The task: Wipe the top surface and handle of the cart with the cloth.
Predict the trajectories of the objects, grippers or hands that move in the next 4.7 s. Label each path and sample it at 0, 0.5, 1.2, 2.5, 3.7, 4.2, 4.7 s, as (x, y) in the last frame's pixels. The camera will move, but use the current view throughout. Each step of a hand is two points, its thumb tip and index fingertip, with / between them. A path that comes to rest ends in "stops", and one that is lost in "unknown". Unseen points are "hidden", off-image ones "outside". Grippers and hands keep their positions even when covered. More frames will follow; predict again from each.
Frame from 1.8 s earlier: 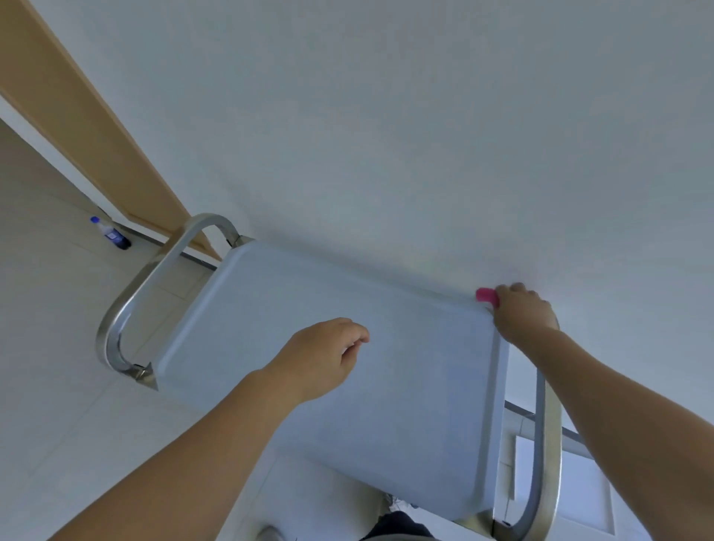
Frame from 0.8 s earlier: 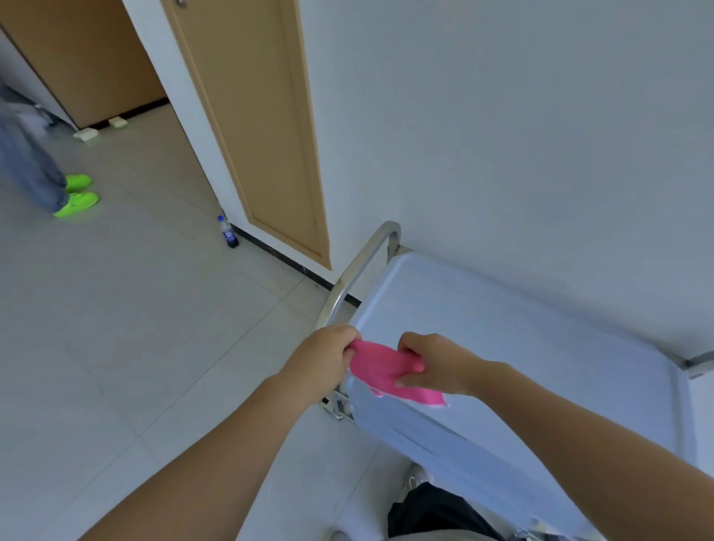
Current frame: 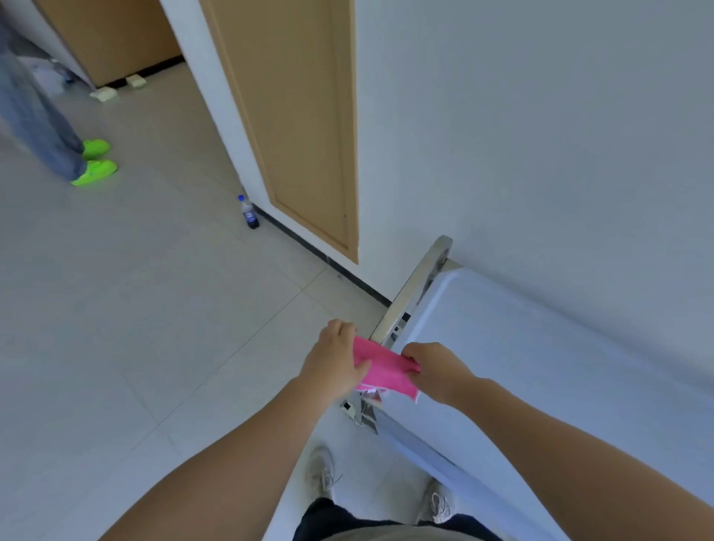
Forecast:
pink cloth: (385, 368) (381, 345) (397, 338) (436, 266) (463, 239) (591, 328) outside
left hand: (369, 358)/(356, 324) (386, 350)/(368, 324) (400, 321)/(387, 299) (427, 287)/(432, 244) (445, 245)/(450, 233) (572, 334)/(588, 324) (568, 487)/(592, 434)
right hand: (414, 362)/(405, 370) (446, 389)/(445, 379) (483, 385)/(474, 371) (493, 313)/(485, 297) (518, 287)/(511, 276) (595, 353)/(599, 330) (684, 522)/(641, 478)

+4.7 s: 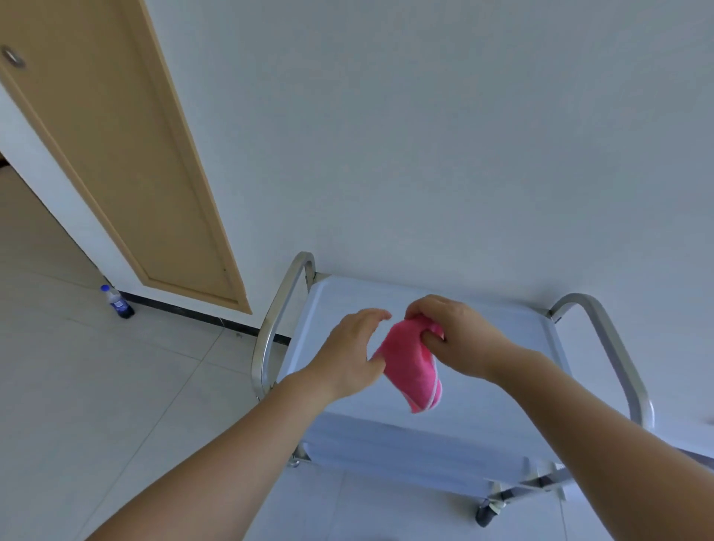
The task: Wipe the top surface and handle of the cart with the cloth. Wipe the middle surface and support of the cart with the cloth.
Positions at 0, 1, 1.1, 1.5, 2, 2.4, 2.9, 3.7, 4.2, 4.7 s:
pink cloth: (412, 360) (452, 536) outside (431, 530) (408, 506) (481, 463) (481, 470) (478, 461) (485, 459) (502, 405)
left hand: (385, 350)/(390, 315) (392, 521)/(399, 527) (397, 530)/(406, 533) (387, 518)/(395, 514) (379, 498)/(387, 497) (449, 439)/(454, 438) (451, 459)/(458, 457) (424, 456)/(420, 454) (423, 453)/(421, 453) (424, 458)/(427, 454)
right hand: (429, 330)/(407, 318) (491, 532)/(492, 530) outside (463, 531)/(459, 535) (436, 503)/(434, 507) (518, 466)/(513, 470) (489, 487)/(490, 464) (475, 474)/(466, 452) (480, 462)/(472, 441) (495, 402)/(494, 388)

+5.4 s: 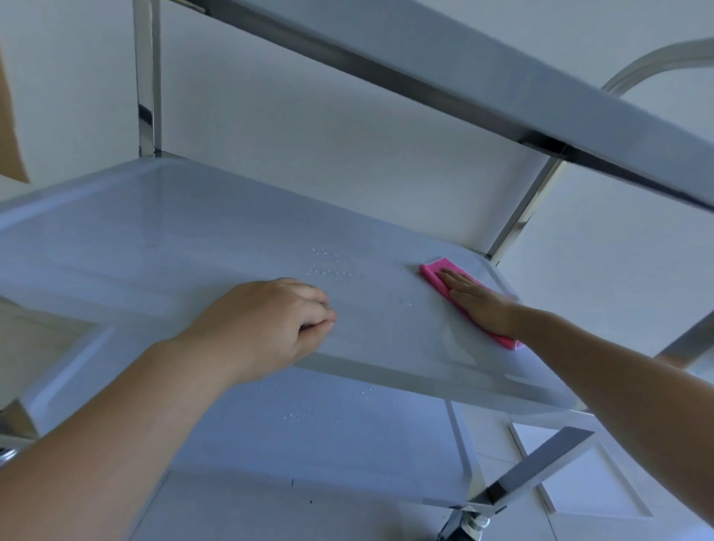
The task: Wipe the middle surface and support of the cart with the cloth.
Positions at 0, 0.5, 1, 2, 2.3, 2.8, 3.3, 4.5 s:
pink cloth: (463, 294) (433, 321) (470, 272) (393, 314) (385, 326) (344, 294) (376, 246) (259, 289)
left hand: (332, 317)/(327, 328) (330, 321)/(332, 322) (330, 313)/(332, 312) (308, 293)/(293, 310) (272, 274)/(261, 288) (192, 269)/(186, 284) (191, 271)/(187, 288) (135, 243)/(141, 266)
right hand: (451, 291)/(437, 272) (427, 327)/(398, 299) (460, 259)/(449, 250) (382, 325)/(357, 291) (377, 342)/(347, 304) (329, 299)/(302, 275) (364, 238)/(356, 224) (243, 298)/(215, 266)

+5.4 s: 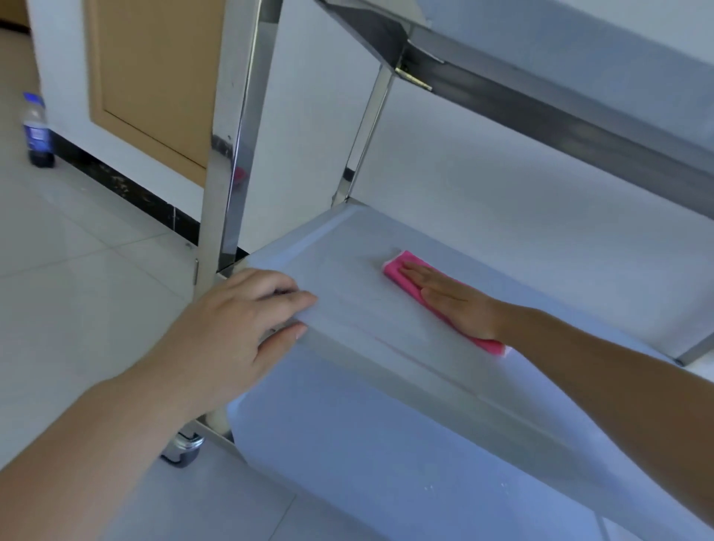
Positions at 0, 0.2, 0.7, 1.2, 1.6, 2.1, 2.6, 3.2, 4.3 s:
pink cloth: (435, 294) (449, 281) (434, 259) (384, 254) (380, 231) (364, 229) (350, 271) (316, 309) (254, 288)
left hand: (302, 324)/(311, 306) (290, 321)/(306, 307) (249, 322)/(291, 303) (250, 305)/(286, 296) (260, 312)/(286, 294) (262, 310)/(284, 296) (257, 320)/(273, 301) (188, 372)/(208, 365) (248, 407)/(275, 405)
right hand: (421, 291)/(404, 266) (437, 273)/(424, 253) (416, 238)/(408, 230) (371, 246)/(355, 230) (354, 208)/(346, 206) (343, 210)/(331, 201) (330, 266)/(312, 241) (290, 312)/(263, 271) (252, 336)/(205, 292)

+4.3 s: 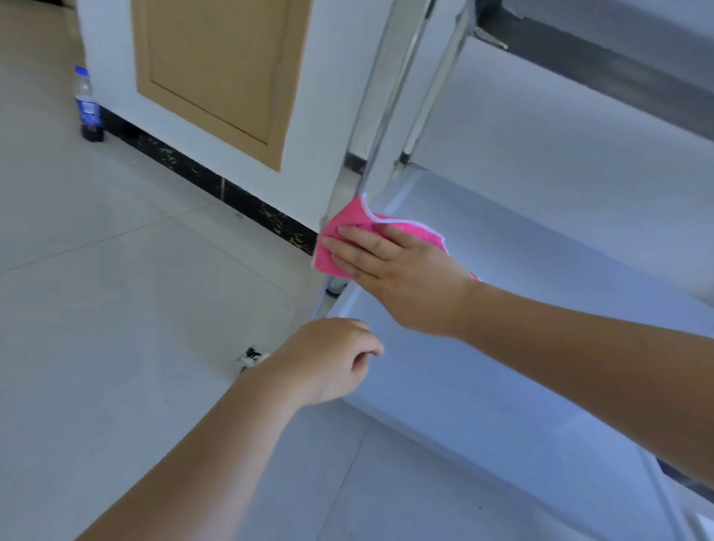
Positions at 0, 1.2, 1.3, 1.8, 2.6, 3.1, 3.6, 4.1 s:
pink cloth: (374, 243) (689, 403) (712, 416) outside outside outside outside outside
left hand: (367, 345)/(386, 345) (638, 503)/(602, 485) (656, 504)/(619, 485) outside outside outside outside outside
right hand: (374, 284)/(332, 247) (683, 438)/(641, 398) (704, 447)/(664, 408) outside outside outside outside outside

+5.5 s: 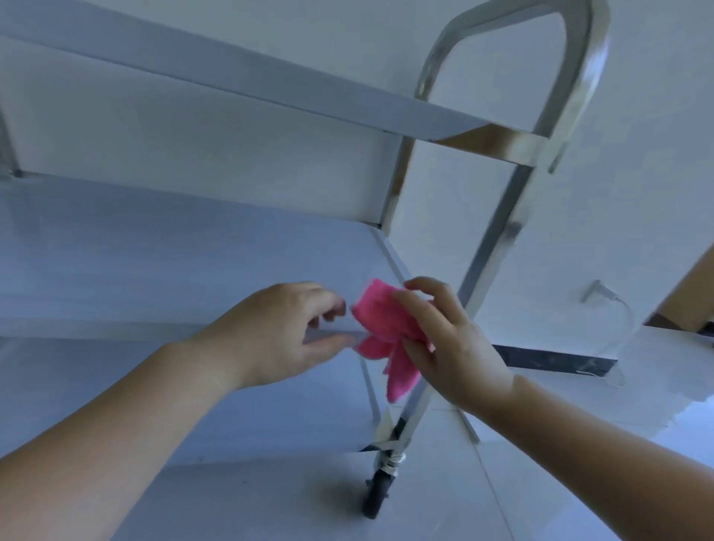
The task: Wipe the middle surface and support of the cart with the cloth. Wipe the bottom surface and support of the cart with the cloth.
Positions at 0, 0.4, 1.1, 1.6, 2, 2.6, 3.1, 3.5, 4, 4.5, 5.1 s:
pink cloth: (390, 329) (105, 327) outside outside outside outside outside outside (25, 488) (213, 464) (305, 432)
left hand: (357, 338)/(341, 327) (67, 291)/(58, 290) unknown
right hand: (407, 325)/(395, 288) (101, 362)/(116, 266) outside outside outside outside outside outside (85, 420)/(60, 420) (266, 432)/(253, 435) (357, 400)/(344, 404)

